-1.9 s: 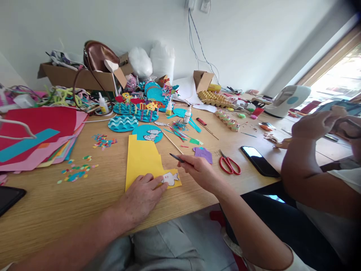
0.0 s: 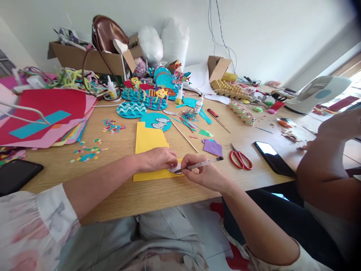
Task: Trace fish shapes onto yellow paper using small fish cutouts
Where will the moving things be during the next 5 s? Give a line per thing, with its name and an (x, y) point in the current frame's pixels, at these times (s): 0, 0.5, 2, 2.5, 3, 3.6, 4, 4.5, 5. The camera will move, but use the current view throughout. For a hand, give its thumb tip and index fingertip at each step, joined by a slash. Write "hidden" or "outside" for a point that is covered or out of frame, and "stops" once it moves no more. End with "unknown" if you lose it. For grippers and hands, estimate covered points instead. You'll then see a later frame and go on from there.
clear pen with black ends: (199, 165) (196, 164) (190, 170) (190, 169) (197, 169) (200, 169) (202, 169) (203, 168) (204, 166)
left hand: (172, 166)/(174, 171) (171, 165)/(173, 171) (171, 165)/(172, 171) (171, 164)/(171, 171) (171, 164)/(174, 171) (173, 168)/(173, 171) (172, 169)/(175, 170) (174, 168)/(174, 172) (179, 168)/(176, 172)
right hand: (185, 172)/(181, 173) (185, 172)/(181, 173) (176, 171)/(174, 173) (176, 171)/(175, 173) (184, 174)/(182, 175) (187, 174)/(184, 176) (189, 175)/(187, 175) (190, 175)/(187, 175) (191, 173)/(190, 173)

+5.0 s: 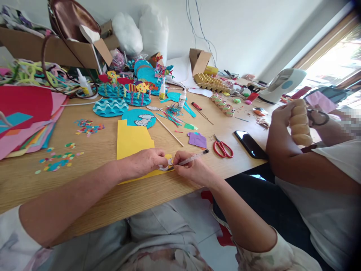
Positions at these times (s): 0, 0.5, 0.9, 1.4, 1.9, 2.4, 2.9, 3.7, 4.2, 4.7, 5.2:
clear pen with black ends: (188, 160) (187, 155) (187, 152) (187, 152) (187, 154) (188, 155) (189, 157) (189, 159) (187, 155) (189, 156) (192, 157)
right hand: (177, 168)/(175, 168) (177, 164)/(176, 164) (176, 161)/(175, 161) (176, 161)/(175, 161) (175, 162)/(175, 162) (176, 163)/(175, 162) (177, 165)/(176, 165) (177, 167)/(177, 167) (176, 163)/(176, 162) (178, 163)/(178, 163) (181, 164)/(181, 164)

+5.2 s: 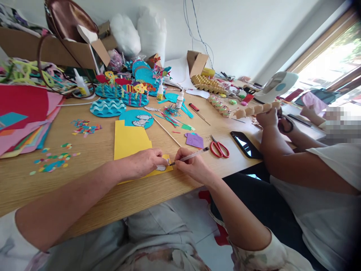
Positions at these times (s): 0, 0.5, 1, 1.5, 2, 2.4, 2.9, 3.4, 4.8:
right hand: (178, 164)/(178, 164) (179, 163)/(179, 163) (179, 163)/(180, 163) (179, 162)/(180, 162) (179, 162)/(180, 162) (177, 161)/(178, 162) (176, 160)/(176, 161) (177, 159)/(177, 160) (177, 157)/(177, 158)

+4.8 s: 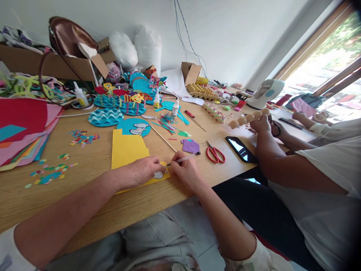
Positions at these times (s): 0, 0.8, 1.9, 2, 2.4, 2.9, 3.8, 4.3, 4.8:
clear pen with black ends: (183, 160) (179, 159) (180, 159) (180, 159) (177, 159) (174, 158) (170, 156) stops
left hand: (153, 172)/(165, 174) (153, 173)/(163, 175) (153, 174)/(161, 177) (153, 174)/(161, 177) (153, 175)/(162, 178) (154, 176)/(162, 178) (151, 178)/(163, 176) (153, 183)/(160, 178) (151, 186)/(159, 179)
right hand: (173, 164)/(174, 165) (170, 165)/(170, 165) (171, 164)/(170, 164) (171, 164)/(170, 164) (169, 165)/(168, 166) (166, 164)/(166, 164) (161, 164)/(161, 164) stops

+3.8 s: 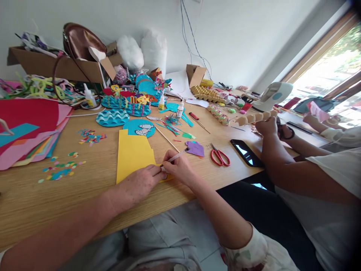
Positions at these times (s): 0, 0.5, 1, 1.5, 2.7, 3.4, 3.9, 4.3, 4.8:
clear pen with black ends: (174, 157) (173, 157) (172, 157) (167, 158) (176, 156) (195, 165) (173, 170) stops
white paper fish cutout: (164, 174) (163, 173) (162, 173) (161, 174) (161, 173) (161, 173) (158, 173) stops
left hand: (156, 179)/(167, 177) (157, 183)/(164, 179) (155, 187)/(163, 180) (154, 188)/(163, 179) (154, 188)/(162, 179) (152, 167)/(162, 171) (153, 167)/(156, 173) stops
right hand: (166, 165)/(165, 164) (166, 164)/(165, 165) (164, 165)/(163, 165) (160, 167)/(158, 168) (163, 161)/(163, 162) (177, 164)/(178, 166) (157, 172)/(158, 174) stops

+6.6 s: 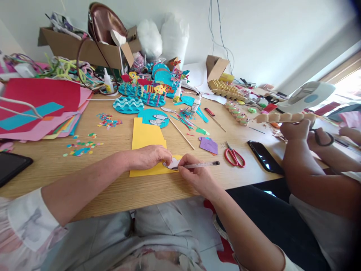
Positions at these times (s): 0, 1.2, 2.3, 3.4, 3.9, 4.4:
clear pen with black ends: (196, 166) (192, 167) (209, 166) (189, 173) stops
white paper fish cutout: (173, 163) (173, 160) (175, 136) stops
left hand: (169, 161)/(168, 170) (169, 159)/(179, 154) (155, 163)/(159, 167) (158, 169)/(162, 173) (157, 169)/(162, 173) (155, 170)/(162, 173)
right hand: (181, 167)/(182, 170) (185, 164)/(180, 154) (192, 156)/(187, 153) (174, 166)/(171, 168) stops

